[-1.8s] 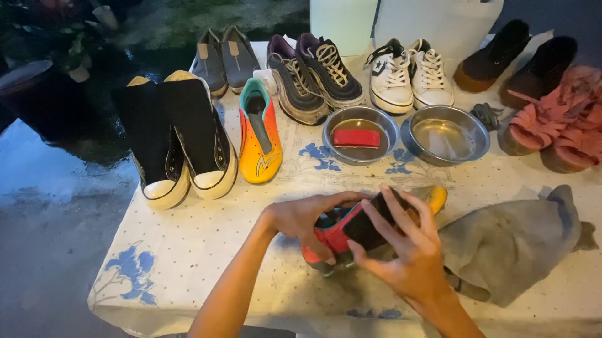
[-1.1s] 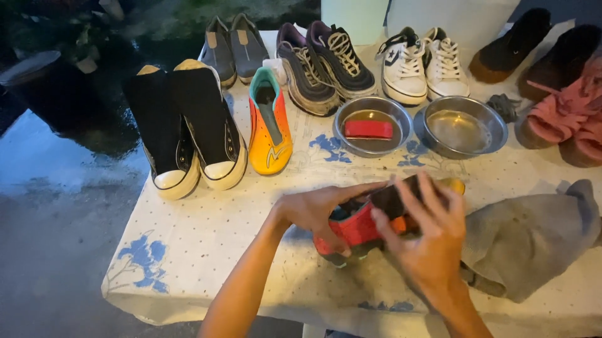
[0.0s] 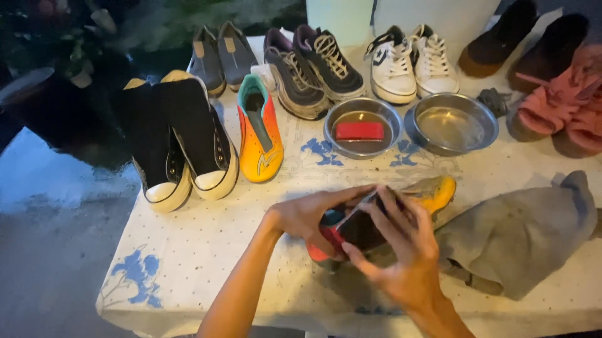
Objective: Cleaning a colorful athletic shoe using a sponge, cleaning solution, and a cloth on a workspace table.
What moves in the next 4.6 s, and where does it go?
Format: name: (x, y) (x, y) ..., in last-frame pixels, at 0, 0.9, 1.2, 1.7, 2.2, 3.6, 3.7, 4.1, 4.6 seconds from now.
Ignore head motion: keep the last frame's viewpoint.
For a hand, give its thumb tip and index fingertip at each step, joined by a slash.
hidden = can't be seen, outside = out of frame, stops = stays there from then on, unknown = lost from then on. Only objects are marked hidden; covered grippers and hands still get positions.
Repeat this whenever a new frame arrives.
dark rectangular sponge: (369, 221) (386, 214) (372, 230) (385, 226) (394, 226) (433, 202) (411, 214) (419, 209) (390, 213)
right hand: (349, 240)/(366, 204) (359, 231)/(379, 194) (350, 250)/(364, 215) (361, 247)/(381, 213) (369, 240)/(390, 209) (408, 208)/(434, 187) (382, 229)/(406, 205) (392, 219)/(418, 192) (364, 233)/(384, 192)

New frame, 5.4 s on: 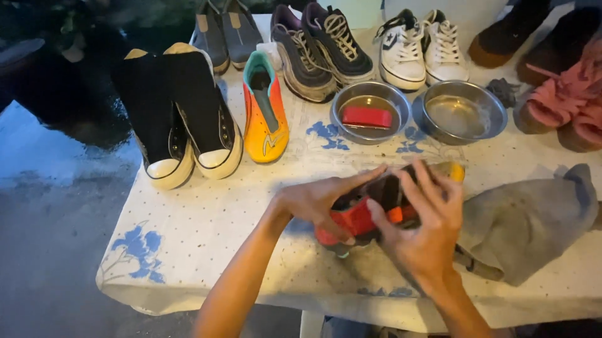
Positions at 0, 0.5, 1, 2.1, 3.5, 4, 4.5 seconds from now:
dark rectangular sponge: (395, 188) (376, 192) (375, 211) (405, 187) (386, 202) (367, 215) (382, 205)
left hand: (349, 244)/(385, 165) (351, 247)/(386, 158) (347, 243)/(392, 166) (351, 244)/(389, 161) (351, 246)/(390, 164) (351, 247)/(394, 176) (350, 244)/(392, 164)
right hand: (370, 203)/(399, 170) (353, 214)/(376, 178) (353, 239)/(363, 200) (375, 206)/(398, 172) (364, 222)/(378, 183) (350, 237)/(359, 201) (357, 231)/(374, 190)

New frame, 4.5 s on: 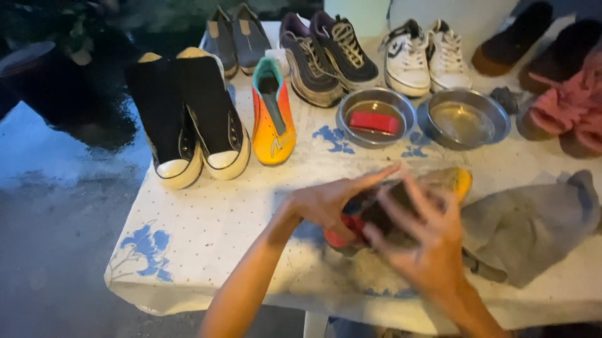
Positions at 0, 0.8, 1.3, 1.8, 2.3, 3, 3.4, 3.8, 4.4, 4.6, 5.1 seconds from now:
red-orange-yellow athletic shoe: (390, 211) (392, 213) (394, 211) (390, 212) (393, 213) (399, 213) (398, 213) (399, 213) (403, 216) stops
dark rectangular sponge: (389, 207) (405, 197) (399, 199) (417, 193) (413, 192) (433, 188) (421, 197) (429, 192) (430, 192) (430, 192) (443, 197)
left hand: (357, 245)/(399, 166) (363, 246)/(401, 168) (361, 244)/(402, 167) (364, 244)/(402, 165) (364, 247)/(401, 166) (370, 247)/(406, 166) (367, 248)/(407, 167) (368, 251)/(405, 168) (373, 254)/(407, 169) (373, 254)/(407, 170) (376, 256)/(413, 172)
right hand: (364, 232)/(381, 191) (374, 207)/(400, 179) (369, 201)/(392, 183) (383, 209)/(413, 178) (381, 207)/(409, 175) (405, 192)/(431, 170) (394, 207)/(421, 178) (405, 198)/(429, 171) (404, 205)/(423, 174) (406, 203)/(425, 172) (417, 203)/(439, 176)

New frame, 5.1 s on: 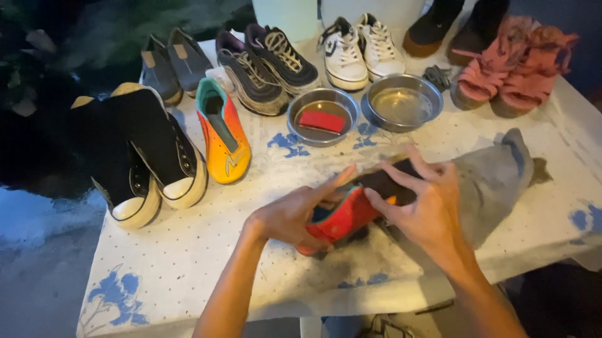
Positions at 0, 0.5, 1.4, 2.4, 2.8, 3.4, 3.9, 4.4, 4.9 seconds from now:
red-orange-yellow athletic shoe: (355, 207) (361, 205) (353, 200) (349, 201) (346, 196) (349, 200) stops
dark rectangular sponge: (388, 182) (411, 187) (373, 207) (376, 198) (354, 207) (392, 180) (372, 197) (356, 198) (363, 180)
left hand: (336, 252)/(355, 165) (332, 248)/(355, 166) (324, 241)/(347, 163) (324, 239)/(344, 164) (320, 236)/(341, 159) (321, 239)/(344, 164) (319, 236)/(343, 165) (322, 246)/(342, 163) (323, 247)/(342, 158)
right hand: (366, 192)/(382, 163) (382, 196)/(403, 166) (347, 228)/(370, 195) (347, 208)/(374, 178) (328, 227)/(346, 196) (370, 188)/(386, 167) (342, 212)/(357, 188) (333, 212)/(344, 181) (338, 198)/(348, 166)

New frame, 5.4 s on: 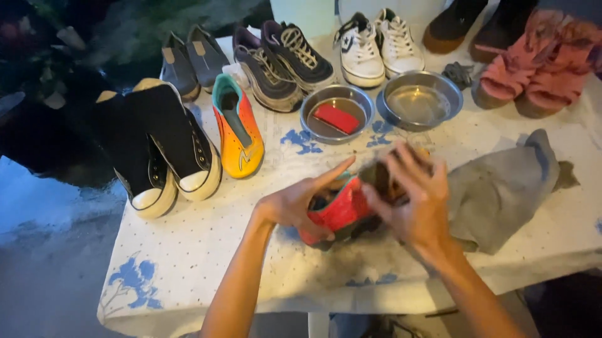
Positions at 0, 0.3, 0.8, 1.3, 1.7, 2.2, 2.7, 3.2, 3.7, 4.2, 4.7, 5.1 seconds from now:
red-orange-yellow athletic shoe: (357, 201) (362, 202) (366, 202) (371, 204) (380, 204) (390, 203) (374, 194) (372, 192) (374, 195) (369, 191) (352, 190) (343, 189)
dark rectangular sponge: (389, 174) (393, 171) (394, 175) (400, 182) (424, 190) (439, 190) (416, 182) (406, 180) (407, 180) (397, 182) (389, 178) (396, 158)
left hand: (333, 245)/(355, 158) (336, 248)/(359, 158) (340, 252)/(361, 164) (344, 254)/(366, 164) (351, 258)/(378, 196) (373, 214)/(376, 219) (360, 201)/(364, 196) (363, 200)/(364, 191) (363, 199)/(368, 194) (361, 196)/(362, 190) (339, 178)/(342, 165) (332, 172)/(332, 157)
right hand: (364, 186)/(379, 156) (369, 181)/(390, 156) (376, 183)/(392, 158) (383, 196)/(392, 166) (411, 203)/(422, 174) (423, 203)/(441, 174) (392, 189)/(407, 168) (380, 192)/(395, 166) (382, 190)/(394, 164) (376, 193)/(386, 169) (364, 202)/(373, 171) (374, 177)/(384, 148)

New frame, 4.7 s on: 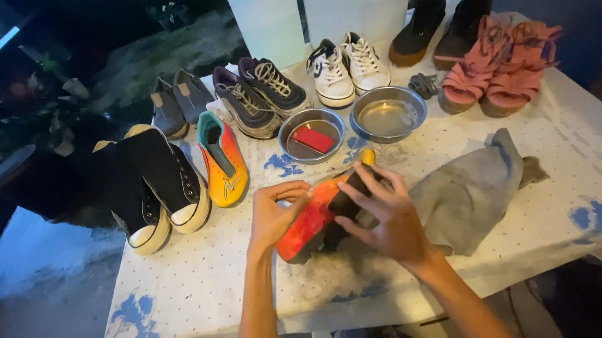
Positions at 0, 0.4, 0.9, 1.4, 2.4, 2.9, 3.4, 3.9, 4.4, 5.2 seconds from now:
dark rectangular sponge: (356, 192) (358, 173) (355, 175) (356, 170) (360, 171) (348, 181) (331, 187) (332, 185) (365, 171) (363, 189)
right hand: (336, 217)/(339, 187) (342, 193)/(346, 165) (338, 194)/(340, 167) (342, 190)/(347, 164) (347, 184)/(350, 160) (333, 197)/(334, 175) (319, 214)/(320, 183) (320, 212)/(320, 178) (351, 205)/(344, 177) (347, 202)/(351, 176)

